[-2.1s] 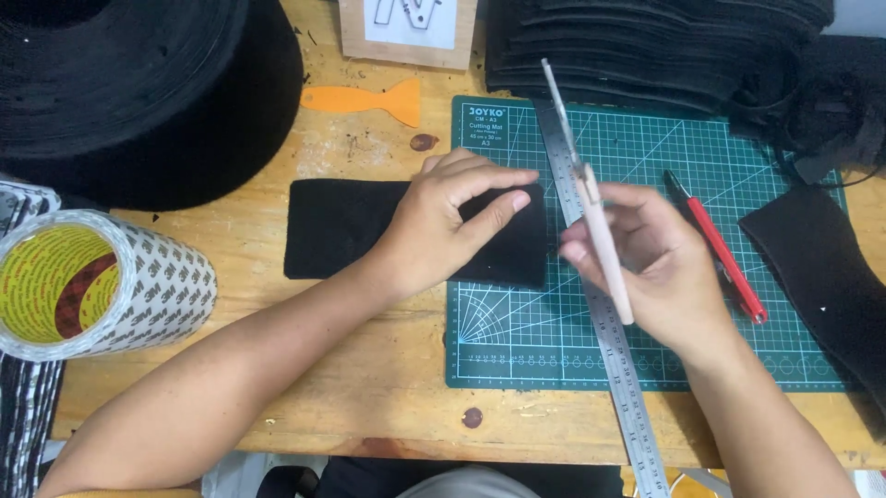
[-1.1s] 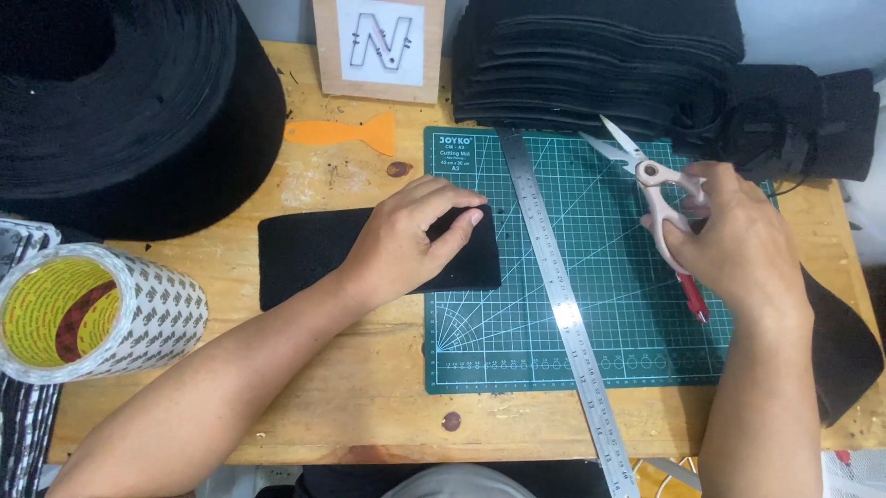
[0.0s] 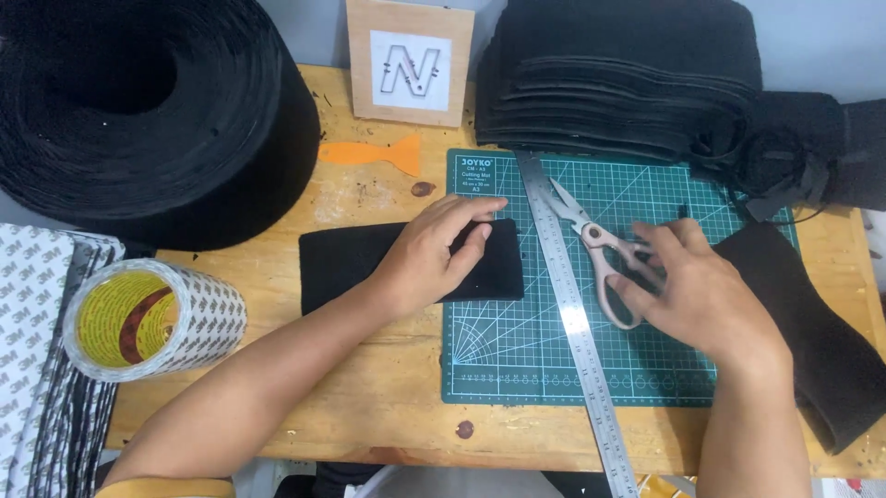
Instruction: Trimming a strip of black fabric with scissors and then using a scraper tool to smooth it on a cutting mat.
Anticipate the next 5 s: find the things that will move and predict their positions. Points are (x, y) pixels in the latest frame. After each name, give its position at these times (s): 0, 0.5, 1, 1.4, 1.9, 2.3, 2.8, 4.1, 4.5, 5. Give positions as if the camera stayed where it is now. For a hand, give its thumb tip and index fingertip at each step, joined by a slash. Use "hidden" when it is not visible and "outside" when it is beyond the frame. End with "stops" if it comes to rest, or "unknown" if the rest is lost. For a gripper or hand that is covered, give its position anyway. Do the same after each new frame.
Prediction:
black fabric strip: (410, 264) (491, 248) (539, 221) (534, 233) (486, 304) (490, 323) (483, 323) (448, 304) (449, 294) (471, 295)
beige-handled scissors: (597, 241) (620, 195) stops
steel ruler: (576, 325) (576, 325) (576, 325) (576, 325) (576, 325) (576, 325) (560, 335) (514, 330) (579, 321) (607, 300)
green cutting mat: (630, 277) (630, 277) (630, 277) (630, 277) (630, 277) (630, 277) (612, 276) (574, 274) stops
left hand: (486, 232)/(502, 201) (491, 239)/(495, 199) (424, 204)/(422, 194) (421, 235)/(409, 235) (458, 322)/(407, 311) (473, 336)/(481, 262) (471, 332)/(461, 258) (438, 303)/(425, 255) (439, 296)/(435, 255) (464, 305)/(454, 262)
right hand: (616, 281)/(636, 225) (584, 237)/(588, 232) (646, 219)/(654, 216) (642, 224)/(647, 210) (570, 272)/(563, 227) (586, 280)/(585, 252) (557, 339)/(552, 307) (501, 378)/(502, 321) (559, 341)/(574, 317) (584, 300)/(581, 268)

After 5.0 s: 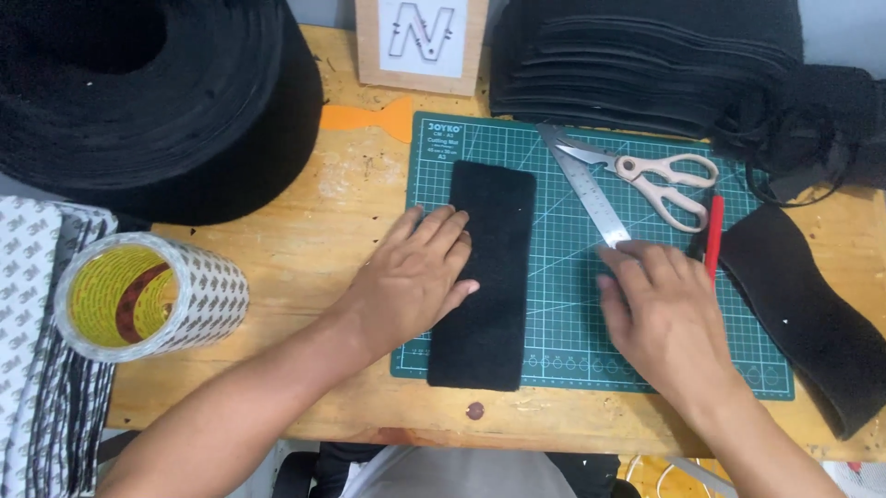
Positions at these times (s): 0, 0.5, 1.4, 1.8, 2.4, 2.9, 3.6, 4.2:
black fabric strip: (485, 274) (475, 233) stops
orange plastic scraper: (370, 118) (345, 116) (345, 158) (359, 155) (528, 291) (505, 237) (511, 193) (488, 235)
steel ruler: (638, 281) (598, 265) stops
left hand: (477, 284)/(466, 240) (479, 287)/(469, 225) (480, 284)/(463, 238) (480, 284)/(467, 230) (490, 326)/(469, 298) (476, 329)/(469, 309) (482, 324)/(477, 291) (486, 326)/(482, 288)
right hand: (604, 280)/(602, 247) (380, 138)/(368, 113) (354, 165)/(371, 160) (355, 168)/(365, 151) (523, 286)/(531, 277) (524, 238)/(508, 239) (533, 209)/(501, 183) (501, 244)/(474, 221)

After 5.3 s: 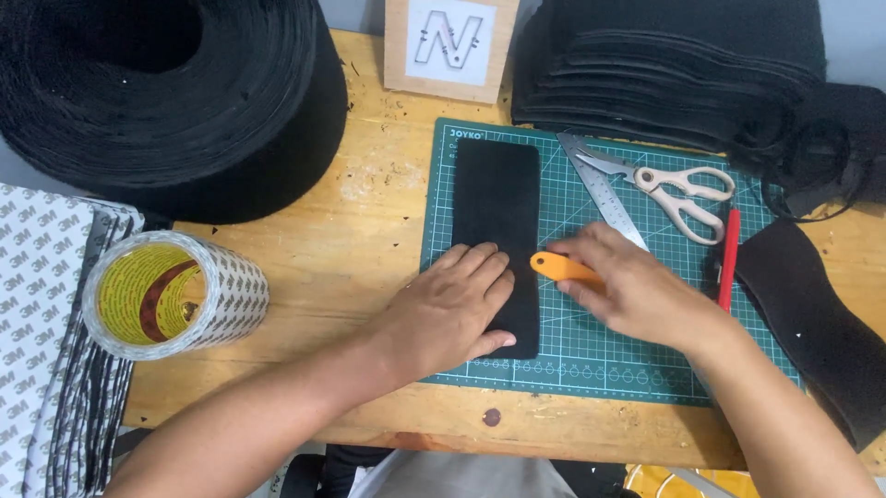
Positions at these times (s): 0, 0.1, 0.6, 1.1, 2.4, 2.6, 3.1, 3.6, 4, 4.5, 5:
orange plastic scraper: (570, 270) (578, 256) (544, 200) (568, 133) (515, 176) (563, 137) (534, 235) (560, 295) (556, 352) (505, 363) (517, 317)
left hand: (509, 338)/(508, 282) (520, 341)/(514, 270) (501, 329)/(501, 285) (507, 335)/(498, 291) (509, 323)/(499, 294) (502, 317)/(501, 287) (457, 238)/(492, 205) (466, 239)/(490, 198) (466, 230)/(485, 194) (462, 236)/(486, 196) (462, 239)/(485, 197)
right hand: (565, 288)/(553, 258) (574, 272)/(567, 260) (553, 184)/(562, 169) (562, 138)/(557, 127) (509, 186)/(495, 195) (552, 143)/(560, 133) (541, 243)/(519, 218) (556, 307)/(536, 272) (546, 362)/(521, 338) (507, 360)/(478, 342) (514, 320)/(496, 299)

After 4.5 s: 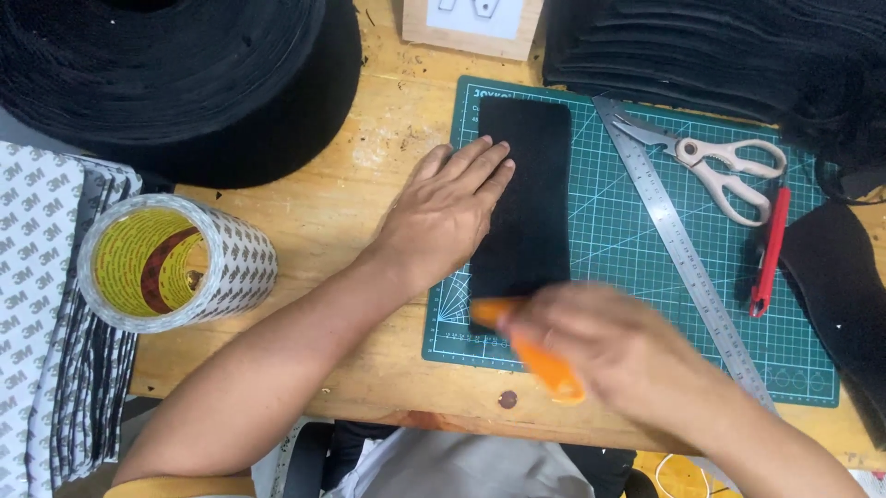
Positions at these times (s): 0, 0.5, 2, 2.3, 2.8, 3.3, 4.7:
orange plastic scraper: (529, 347) (543, 298) (638, 256) (579, 231) (536, 212) (520, 81) (553, 204)
left hand: (483, 207)/(511, 164) (483, 211)/(510, 165) (533, 282)/(512, 241) (530, 330)/(531, 307) (538, 325)/(517, 306) (542, 333)/(512, 308) (474, 207)/(508, 172)
right hand: (530, 343)/(500, 324) (539, 300)/(522, 278) (615, 276)/(605, 251) (565, 249)/(561, 253) (524, 240)/(521, 245) (511, 93)/(514, 88) (560, 211)/(542, 189)

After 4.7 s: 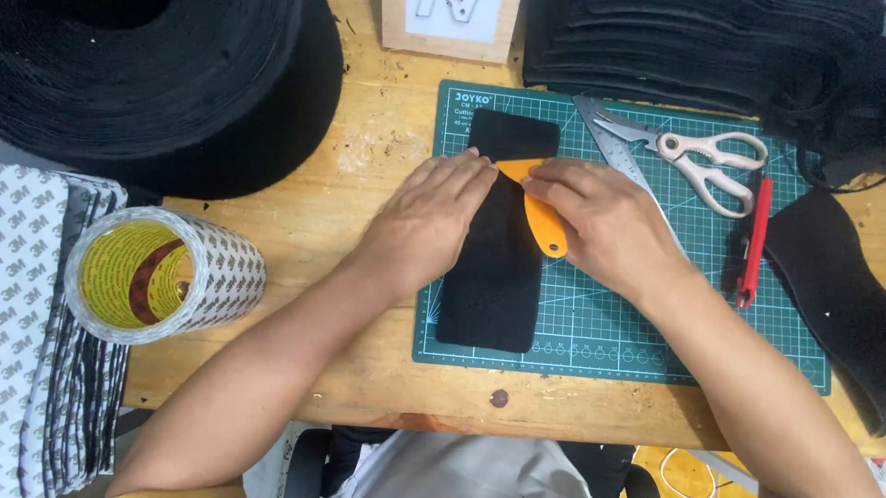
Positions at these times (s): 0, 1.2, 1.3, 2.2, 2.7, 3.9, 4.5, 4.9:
black fabric strip: (498, 231) (498, 231) (498, 231) (498, 231) (498, 231) (520, 246) (518, 251) (520, 263)
orange plastic scraper: (537, 205) (491, 409) (516, 365) (665, 163) (586, 163) (619, 183) (648, 176) (578, 224)
left hand: (459, 211)/(491, 175) (472, 209)/(492, 177) (462, 218)/(492, 176) (477, 217)/(494, 179) (490, 223)/(508, 189) (466, 171)/(458, 132) (466, 167)/(463, 155) (470, 180)/(466, 171)
right hand: (545, 211)/(526, 190) (485, 405)/(466, 383) (506, 354)/(495, 338) (655, 175)/(616, 201) (560, 189)/(565, 180) (571, 203)/(568, 182) (639, 163)/(585, 166) (542, 236)/(529, 221)

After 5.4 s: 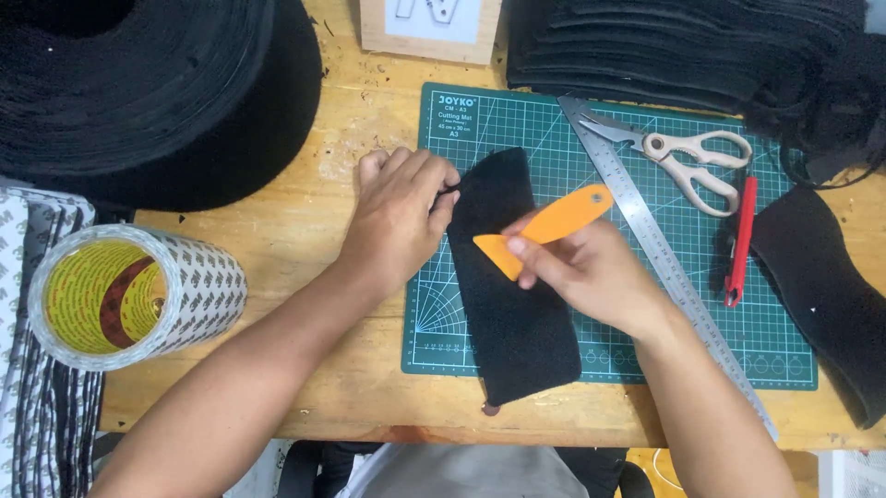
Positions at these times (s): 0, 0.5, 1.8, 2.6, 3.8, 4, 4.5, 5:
black fabric strip: (511, 279) (537, 270) (494, 245) (497, 263) (495, 264) (491, 262) (494, 251) (497, 236)
orange plastic scraper: (541, 231) (572, 184) (601, 201) (599, 158) (519, 212) (507, 233) (451, 403) (587, 214)
left hand: (453, 198)/(453, 186) (461, 209)/(469, 187) (498, 300)/(494, 252) (505, 320)/(497, 282) (423, 215)/(490, 177) (435, 218)/(488, 185) (462, 229)/(481, 189) (481, 222)/(481, 164)
right hand: (512, 248)/(502, 236) (546, 184)/(550, 173) (569, 207)/(561, 181) (595, 168)/(593, 155) (511, 213)/(503, 190) (508, 233)/(501, 209) (467, 404)/(431, 375) (564, 229)/(555, 205)

